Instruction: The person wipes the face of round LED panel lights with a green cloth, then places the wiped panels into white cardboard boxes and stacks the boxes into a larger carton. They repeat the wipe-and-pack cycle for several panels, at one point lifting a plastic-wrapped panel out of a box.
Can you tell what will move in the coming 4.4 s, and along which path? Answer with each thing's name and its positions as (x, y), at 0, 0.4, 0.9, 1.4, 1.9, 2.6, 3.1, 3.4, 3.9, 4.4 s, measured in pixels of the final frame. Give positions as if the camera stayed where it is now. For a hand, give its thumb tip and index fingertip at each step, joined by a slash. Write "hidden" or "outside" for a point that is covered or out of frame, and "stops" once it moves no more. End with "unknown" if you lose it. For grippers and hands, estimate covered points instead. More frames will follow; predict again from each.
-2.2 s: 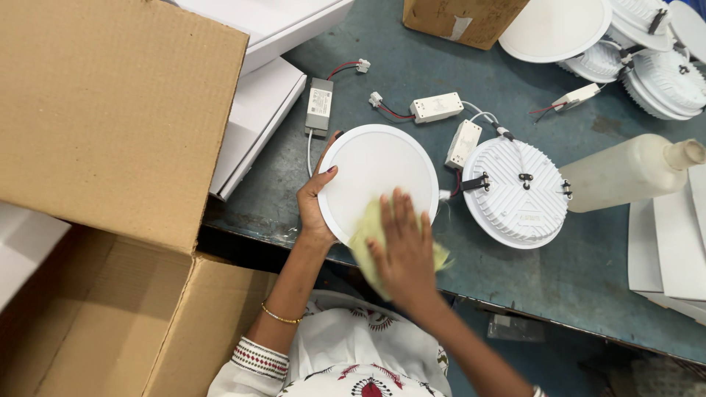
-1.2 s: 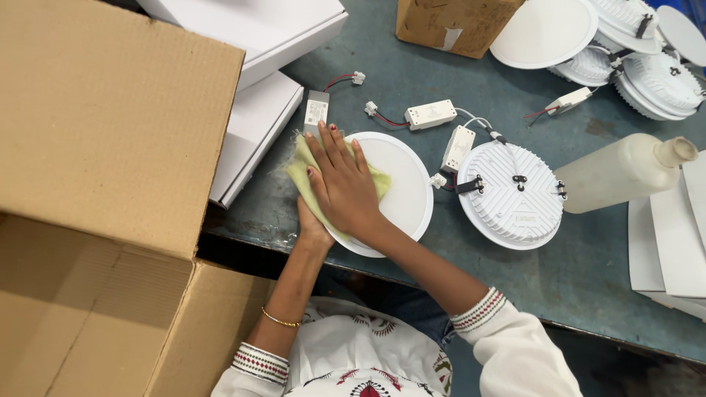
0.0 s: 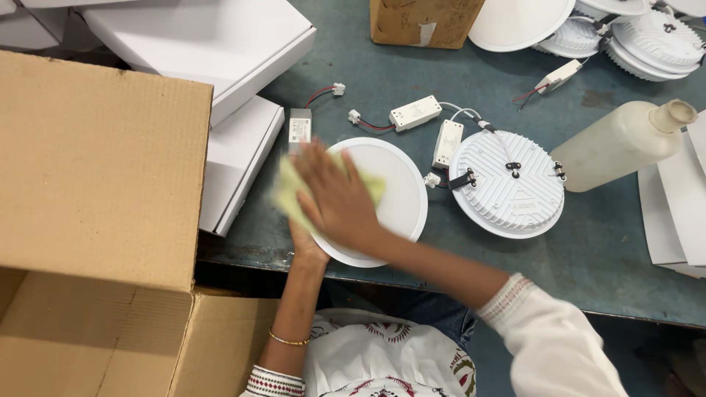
green cloth: (320, 193) (329, 193) (397, 208) (381, 149) (320, 186) (446, 270) (566, 229) (560, 207) (415, 173) (386, 180)
round white LED panel with grey driver: (364, 202) (374, 195) (374, 189) (370, 195) (365, 197) (359, 194) (367, 179) (367, 178) (339, 179) (345, 177)
stack of flat white boxes: (676, 210) (676, 210) (676, 210) (676, 210) (676, 210) (676, 210) (676, 210) (676, 210) (676, 210) outside
left hand: (296, 187)/(316, 163) (304, 180)/(324, 155) (324, 182)/(326, 143) (322, 196)/(324, 155) (290, 190)/(313, 160) (317, 202)/(316, 170) (322, 185)/(332, 158) (318, 181)/(325, 163) (308, 164)/(294, 142) (582, 260)/(582, 252)
right hand: (302, 196)/(297, 153) (311, 198)/(305, 162) (385, 199)/(390, 159) (365, 137)/(365, 110) (310, 187)/(302, 155) (470, 250)/(446, 242) (572, 179)/(557, 190) (545, 169)/(533, 184) (427, 166)/(452, 129) outside

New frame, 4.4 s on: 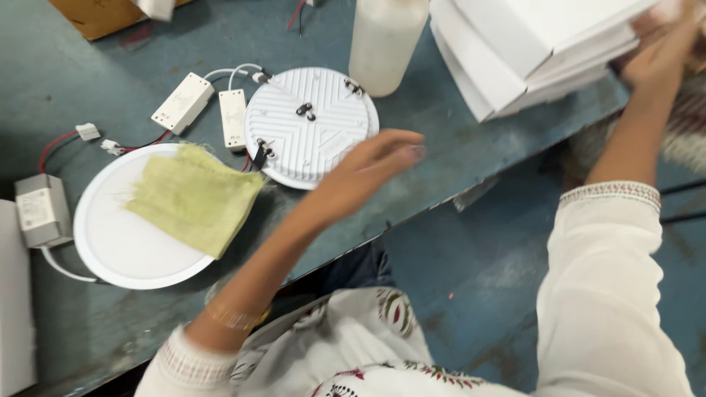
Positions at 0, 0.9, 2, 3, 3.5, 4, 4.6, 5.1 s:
stack of flat white boxes: (535, 55) (541, 119) (379, 219) outside outside outside stops
flat white cardboard box: (552, 22) (561, 87) (364, 208) outside outside outside outside outside
left hand: (408, 158)/(416, 144) (442, 124)/(445, 117) (67, 357)/(128, 234) outside outside outside outside outside
right hand: outside (628, 152)/(602, 142) (498, 226)/(473, 194) outside outside outside outside outside

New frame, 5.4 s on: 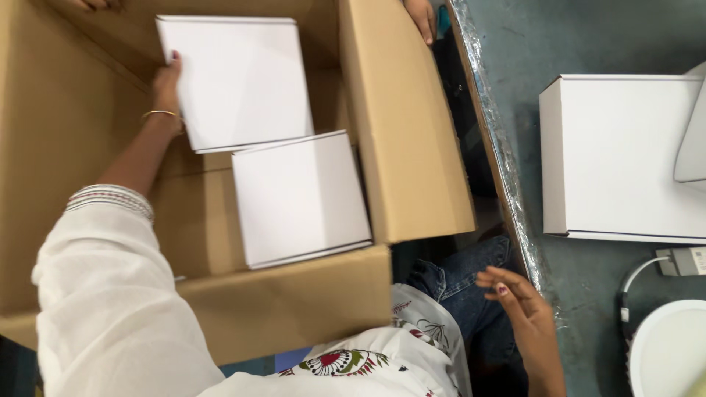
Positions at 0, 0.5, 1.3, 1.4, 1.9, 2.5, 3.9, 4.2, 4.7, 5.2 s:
green cloth: outside outside outside outside outside outside outside outside (639, 396) (627, 328)
round white LED panel with grey driver: (675, 355) (675, 355) (675, 355) (675, 355) (675, 355) (675, 355) (675, 355) (675, 355) (675, 355) (653, 364)
flat white cardboard box: (236, 84) (357, 121) (346, 103) stops
large brown cardboard carton: (204, 165) (204, 165) (331, 174) (328, 173) (327, 160) (445, 205) stops
left hand: (183, 42)/(196, 53) (302, 116)/(299, 119) (398, 300)/(417, 274) (391, 285)/(407, 265) (386, 273)/(401, 255) (548, 370)/(604, 365) (616, 253)/(687, 215) (601, 245)/(675, 207) (613, 306)/(643, 285) (579, 283)/(592, 277)
right hand: (499, 285)/(489, 267) (477, 321)/(474, 305) (420, 294)/(439, 282) (417, 283)/(437, 270) (411, 267)/(451, 250) outside/(489, 385) outside outside (601, 385)/(622, 383) (610, 317)/(655, 294)

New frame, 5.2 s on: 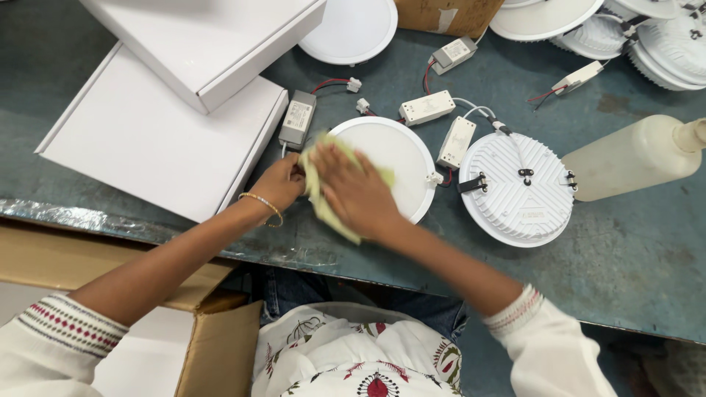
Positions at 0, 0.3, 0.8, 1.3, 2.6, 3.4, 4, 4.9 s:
green cloth: (336, 185) (395, 151) (371, 146) (432, 191) (447, 195) (338, 195) (562, 175) (529, 212)
round white LED panel with grey driver: (373, 176) (373, 177) (368, 178) (380, 170) (400, 169) (286, 158) (156, 142) (156, 142)
ribbed-back round LED panels with white drivers: (517, 189) (517, 189) (517, 189) (517, 189) (517, 189) (517, 189) (512, 187) (474, 186)
flat white cardboard box: (160, 132) (160, 132) (160, 132) (160, 132) (71, 96) (12, 82) stops
flat white cardboard box: (204, 42) (204, 42) (204, 42) (204, 42) outside outside stops
left hand: (312, 182)/(313, 169) (319, 179)/(315, 174) (310, 168)/(311, 177) (342, 167)/(331, 160) (213, 47)/(228, 33) (222, 227)/(218, 184) (295, 243)/(305, 213) (441, 184)/(414, 183)
right hand: (329, 189)/(321, 152) (370, 163)/(391, 120) (362, 158)/(367, 125) (441, 190)/(433, 178) (440, 169)/(427, 158) (326, 175)/(322, 177) (544, 170)/(552, 175) (519, 183)/(524, 184)

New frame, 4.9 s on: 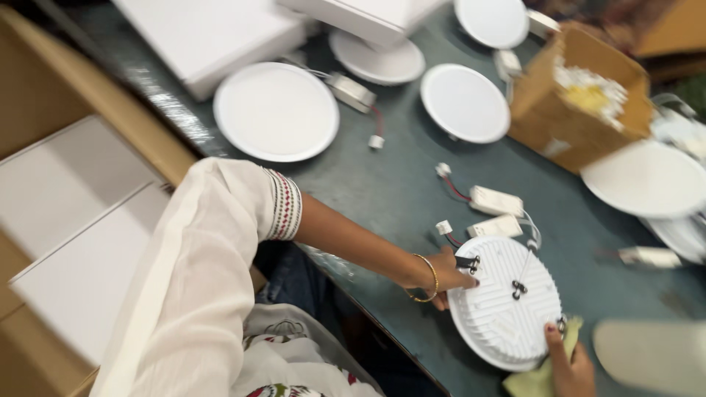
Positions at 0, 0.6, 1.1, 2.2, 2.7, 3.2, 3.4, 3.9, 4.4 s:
green cloth: (546, 364) (443, 278) (405, 260) (310, 164) (395, 197) (498, 290) (542, 357) (551, 339) (472, 251)
round white LED panel with grey driver: (276, 111) (281, 110) (283, 102) (227, 30) stops
ribbed-back round LED panels with white drivers: (505, 301) (400, 220) (355, 188) (276, 98) stops
smaller round white LED panel with grey driver: (464, 103) (464, 103) (464, 103) (464, 103) (464, 103) (464, 103) (464, 103) (459, 125) (464, 262)
left hand: (475, 281)/(448, 268) (315, 178)/(335, 118) (289, 157)/(314, 106) (205, 72)/(203, 6) (349, 192)/(352, 156) (499, 271)/(499, 261) (455, 172)/(483, 129) (456, 156)/(469, 140) (454, 297)/(458, 288)
right hand: (549, 328)/(552, 332) (445, 238)/(453, 242) (407, 211)/(410, 209) (317, 123)/(332, 124) (421, 147)/(393, 137) (517, 317)/(507, 289) (538, 383)/(548, 360) (561, 374)/(568, 351) (485, 259)/(483, 261)

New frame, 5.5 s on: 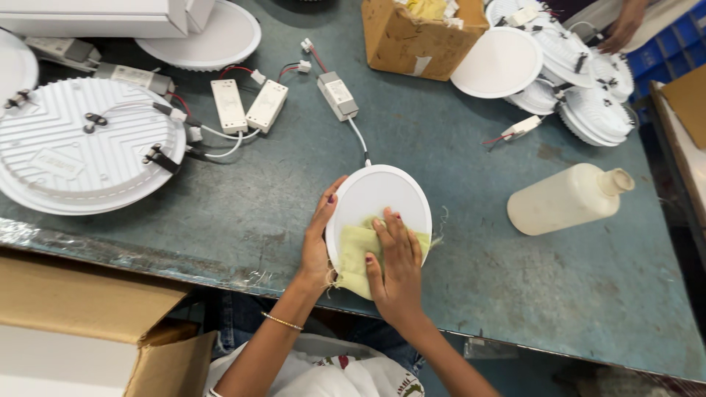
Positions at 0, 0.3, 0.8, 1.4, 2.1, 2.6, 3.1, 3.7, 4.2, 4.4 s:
green cloth: (373, 254) (331, 202) (334, 276) (346, 283) (335, 177) (390, 265) (333, 279) (355, 258) (273, 191) (339, 194)
smaller round white LED panel with grey driver: (378, 223) (363, 225) (359, 221) (359, 221) (361, 232) (360, 227) (343, 229) (327, 224) (334, 231) (340, 231)
left hand: (330, 198)/(347, 181) (309, 208)/(321, 186) (303, 214)/(327, 195) (300, 215)/(324, 196) (311, 220)/(316, 197) (319, 220)/(323, 194) (272, 214)/(301, 203) (260, 212)/(293, 200) (268, 223)/(285, 199) (286, 220)/(294, 195)
right hand: (369, 255)/(376, 219) (324, 207)/(321, 166) (336, 270)/(335, 231) (351, 275)/(353, 236) (334, 174)/(326, 146) (392, 256)/(402, 223) (323, 280)/(332, 240) (356, 238)/(384, 202) (280, 182)/(288, 162) (350, 179)/(363, 158)

